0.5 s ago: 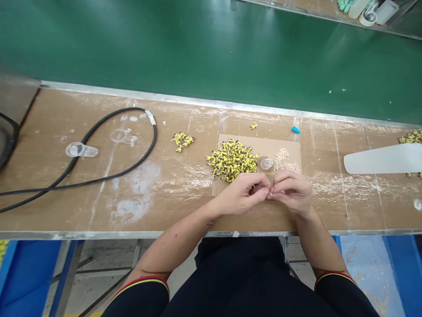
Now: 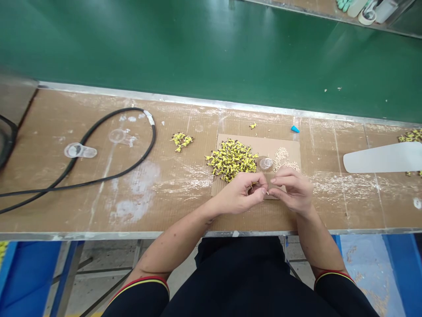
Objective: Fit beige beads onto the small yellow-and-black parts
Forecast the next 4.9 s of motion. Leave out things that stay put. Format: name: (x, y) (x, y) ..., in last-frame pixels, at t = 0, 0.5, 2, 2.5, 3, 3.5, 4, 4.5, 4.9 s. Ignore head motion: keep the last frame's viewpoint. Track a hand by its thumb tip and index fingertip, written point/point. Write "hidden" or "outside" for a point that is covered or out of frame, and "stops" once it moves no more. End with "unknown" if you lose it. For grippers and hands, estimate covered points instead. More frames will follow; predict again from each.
left hand: (267, 192)/(261, 197) (266, 185)/(262, 191) (250, 165)/(248, 175) (259, 174)/(256, 183) (274, 189)/(271, 194) (276, 189)/(270, 194) (274, 190)/(268, 196) (275, 194)/(266, 199) (274, 194)/(265, 199)
right hand: (267, 191)/(269, 187) (267, 187)/(265, 189) (268, 186)/(266, 188) (270, 185)/(268, 191) (273, 187)/(273, 189) (275, 188)/(294, 186) (274, 187)/(293, 184) stops

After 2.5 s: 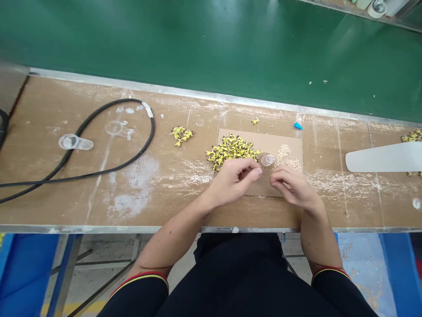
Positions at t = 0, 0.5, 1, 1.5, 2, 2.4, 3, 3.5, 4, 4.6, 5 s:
beige bead: hidden (276, 185) (276, 185) (275, 184) (274, 187) (273, 188) (271, 192) (272, 189) hidden hidden hidden
left hand: (262, 171)/(258, 180) (277, 186)/(273, 191) (279, 187)/(271, 192) (277, 188)/(270, 193) (277, 191)/(268, 196) (276, 191)/(266, 196) (278, 200)/(264, 200) (280, 193)/(266, 196) (280, 188)/(266, 193) stops
right hand: (272, 182)/(269, 188) (276, 184)/(275, 186) (278, 185)/(297, 184) (276, 185)/(296, 182) (274, 189)/(292, 181) (273, 189)/(293, 182) (270, 193)/(289, 184) (272, 189)/(293, 184) (273, 191)/(294, 191) (280, 196)/(290, 199) (285, 194)/(284, 195)

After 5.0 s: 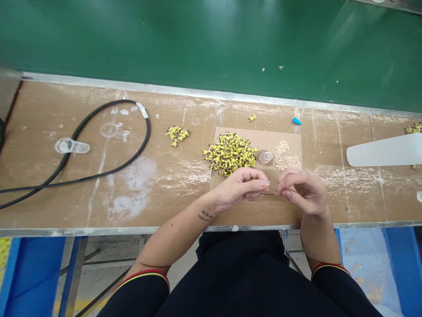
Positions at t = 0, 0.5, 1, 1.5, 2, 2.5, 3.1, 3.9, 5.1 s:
beige bead: hidden (271, 188) (273, 189) (274, 193) (274, 197) (274, 198) (274, 199) (274, 199) (276, 204)
left hand: (273, 186)/(262, 194) (277, 190)/(264, 197) (273, 190)/(269, 196) (274, 197)/(272, 201) (273, 201)/(271, 205) (274, 204)/(273, 206) (272, 200)/(272, 207) (273, 201)/(271, 207) (277, 207)/(271, 214)
right hand: (283, 191)/(281, 193) (272, 189)/(291, 199) (275, 186)/(295, 206) (278, 191)/(293, 214) (278, 195)/(293, 219) (277, 197)/(296, 222) (277, 199)/(289, 222) (280, 199)/(291, 222) (281, 206)/(291, 229)

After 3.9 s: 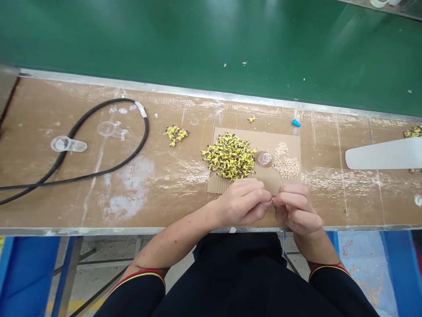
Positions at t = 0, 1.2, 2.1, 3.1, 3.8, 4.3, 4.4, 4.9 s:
small yellow-and-black part: hidden hidden hidden (253, 197) (249, 189) (249, 171) (249, 167) (248, 151)
beige bead: (272, 202) (274, 206) hidden (272, 204) (272, 194) (275, 184) (278, 171) (272, 160)
left hand: (270, 203)/(269, 209) (274, 210)/(269, 216) (277, 209)/(265, 216) (273, 204)/(261, 211) (273, 196)/(266, 202) (259, 171)/(260, 178) (244, 161)/(246, 162) (246, 155)/(246, 152)
right hand: (278, 202)/(288, 225) (279, 209)/(289, 232) (276, 209)/(284, 230) (288, 202)/(300, 223) (272, 195)/(270, 195) (276, 182)/(275, 185) (279, 173)/(277, 175) (275, 160)/(273, 163)

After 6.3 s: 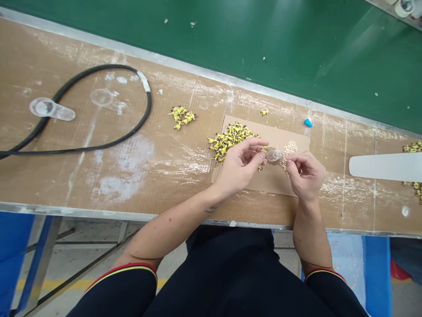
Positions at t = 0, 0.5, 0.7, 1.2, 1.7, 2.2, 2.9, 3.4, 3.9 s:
small yellow-and-black part: (264, 151) (268, 161) (265, 159) (269, 160) (275, 161) (280, 172) stops
beige bead: (285, 162) (287, 168) (288, 169) (290, 171) (288, 173) (282, 176) hidden hidden hidden
left hand: (267, 156)/(269, 150) (280, 167)/(274, 161) (277, 165)/(272, 157) (276, 160)/(266, 160) (279, 165)/(268, 163) (287, 178)/(279, 169) (284, 177)/(279, 173) (279, 176)/(280, 172) (275, 174)/(281, 175)
right hand: (288, 161)/(285, 164) (289, 168)/(288, 171) (291, 169)/(290, 172) (292, 171)/(290, 174) (288, 173)/(288, 178) (284, 175)/(285, 179) (281, 174)/(282, 179) stops

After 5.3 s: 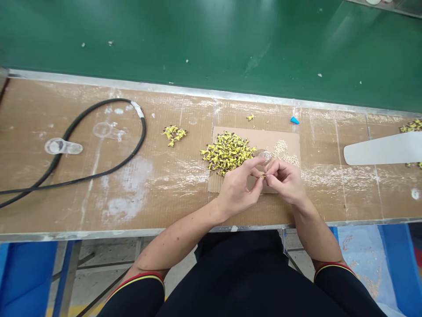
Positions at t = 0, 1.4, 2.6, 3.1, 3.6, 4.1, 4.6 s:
small yellow-and-black part: hidden hidden hidden (219, 144) (255, 169) (256, 174) (256, 176)
left hand: (259, 178)/(267, 162) (171, 132)/(173, 125) (216, 150)/(219, 149) (220, 148)/(223, 144) (266, 176)/(267, 174) (270, 177)/(265, 180) (265, 174)/(265, 177)
right hand: (264, 177)/(270, 181) (306, 152)/(303, 150) (277, 161)/(275, 164) (288, 156)/(284, 159) (277, 173)/(275, 175) (266, 177)/(268, 178) (268, 175)/(266, 178)

